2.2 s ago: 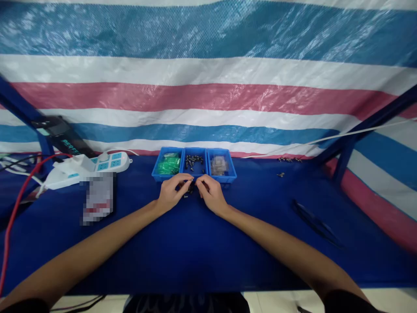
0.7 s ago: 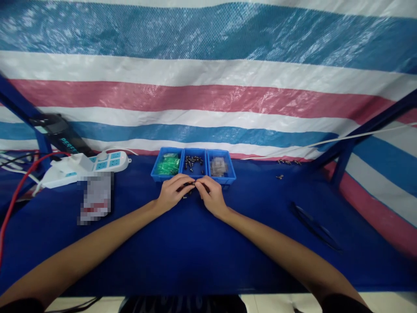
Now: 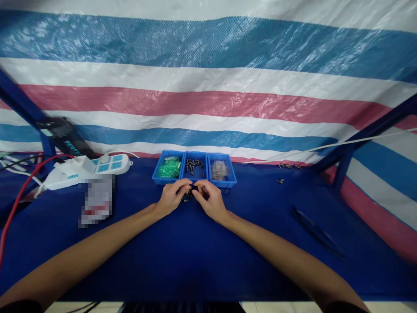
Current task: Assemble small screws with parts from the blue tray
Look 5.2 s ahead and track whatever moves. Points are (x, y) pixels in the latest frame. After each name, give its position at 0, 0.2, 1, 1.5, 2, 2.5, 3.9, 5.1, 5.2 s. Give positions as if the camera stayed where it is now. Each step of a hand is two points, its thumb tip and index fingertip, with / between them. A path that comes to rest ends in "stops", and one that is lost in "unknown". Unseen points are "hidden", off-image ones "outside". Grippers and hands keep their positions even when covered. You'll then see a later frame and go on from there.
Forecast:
small black screw: (194, 187) (193, 189) (222, 182) (203, 188) (189, 192) (196, 186) (200, 186) (194, 183) (194, 184)
left hand: (188, 187)/(192, 182) (188, 188)/(190, 185) (184, 183)/(186, 179) (183, 182)/(184, 178) (183, 182)/(185, 179) (186, 182)/(188, 180) (195, 189)/(195, 183) (189, 183)/(190, 180) (190, 184)/(190, 182)
right hand: (195, 191)/(194, 186) (193, 193)/(193, 190) (223, 183)/(215, 184) (186, 203)/(184, 199) (191, 195)/(188, 192) (196, 188)/(195, 187) (202, 183)/(201, 194) (196, 186)/(195, 184) (196, 188)/(195, 184)

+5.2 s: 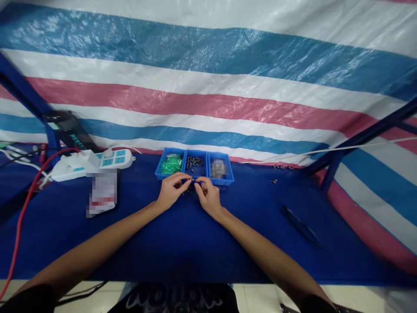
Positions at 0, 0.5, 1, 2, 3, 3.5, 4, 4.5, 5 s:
left hand: (190, 181)/(191, 178) (191, 181)/(192, 181) (192, 181)/(193, 182) (191, 182)/(191, 178) (187, 177)/(185, 188) (191, 180)/(190, 180) (191, 179)/(189, 178) (191, 179)/(191, 185) (191, 179)/(188, 188)

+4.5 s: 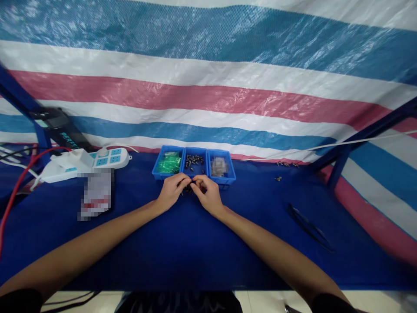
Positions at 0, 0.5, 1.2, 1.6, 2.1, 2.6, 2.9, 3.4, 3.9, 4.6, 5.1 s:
left hand: (190, 178)/(190, 184) (190, 178)/(187, 188) (192, 181)/(193, 178) (190, 180)/(191, 177) (188, 179)/(192, 178) (190, 181)/(190, 176) (190, 181)/(190, 177) (193, 183)/(193, 180) (189, 181)/(193, 177) (187, 180)/(187, 177) (187, 181)/(188, 179)

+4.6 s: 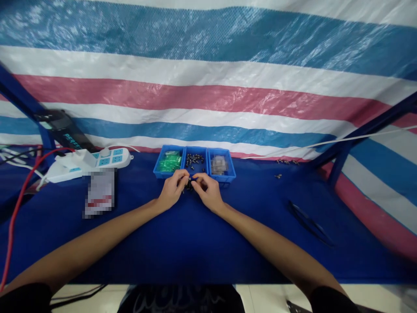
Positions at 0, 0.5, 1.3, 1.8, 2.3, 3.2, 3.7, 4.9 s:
right hand: (193, 183)/(192, 179) (192, 184)/(191, 182) (197, 179)/(195, 182) (197, 179)/(195, 179) (195, 181)/(192, 178) (197, 179)/(196, 178) (197, 179)/(194, 179) (201, 179)/(196, 179)

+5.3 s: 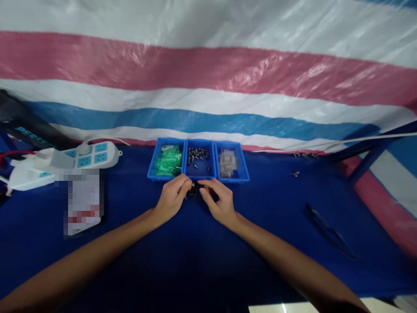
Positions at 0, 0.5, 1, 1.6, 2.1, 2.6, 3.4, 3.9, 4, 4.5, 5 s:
small black screw: (197, 183) (195, 186) (199, 184) (198, 185) (199, 182) (198, 185) (210, 179) (201, 182) (199, 184) stops
left hand: (190, 181)/(190, 190) (193, 184)/(193, 191) (194, 186)/(194, 182) (194, 187)/(197, 182) (197, 186)/(196, 183) (196, 184)/(196, 184) (185, 182)/(180, 182) (193, 186)/(193, 180) (195, 188)/(196, 182) (195, 189)/(196, 185) (193, 185)/(194, 182)
right hand: (202, 190)/(197, 183) (200, 191)/(196, 185) (204, 185)/(201, 181) (202, 187)/(198, 185) (202, 186)/(199, 185) (200, 189)/(200, 183) (212, 181)/(210, 177) (206, 184)/(200, 181) (204, 185)/(198, 182) (201, 187)/(198, 191) (202, 189)/(200, 186)

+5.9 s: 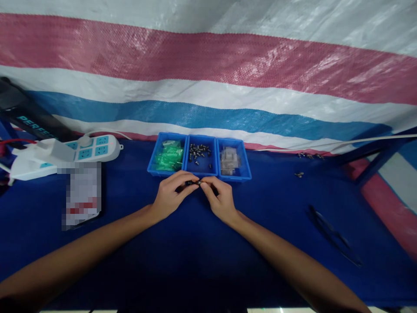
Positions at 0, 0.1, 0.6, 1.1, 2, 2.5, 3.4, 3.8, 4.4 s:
small black screw: (199, 183) (199, 183) (199, 183) (199, 180) (199, 182) (200, 182) (199, 180) (196, 186) (216, 162)
left hand: (197, 186)/(198, 179) (197, 186)/(198, 179) (199, 186)/(198, 180) (197, 183)/(198, 178) (199, 187)/(198, 181) (196, 186)/(195, 181) (194, 184)/(197, 183) (193, 184)/(192, 191) (186, 179)/(186, 191)
right hand: (203, 184)/(199, 184) (203, 184)/(198, 184) (203, 182)/(200, 187) (203, 183)/(202, 182) (203, 182)/(198, 185) (204, 182)/(200, 186) (204, 184)/(201, 178) (198, 191)/(196, 186) (215, 164)/(212, 161)

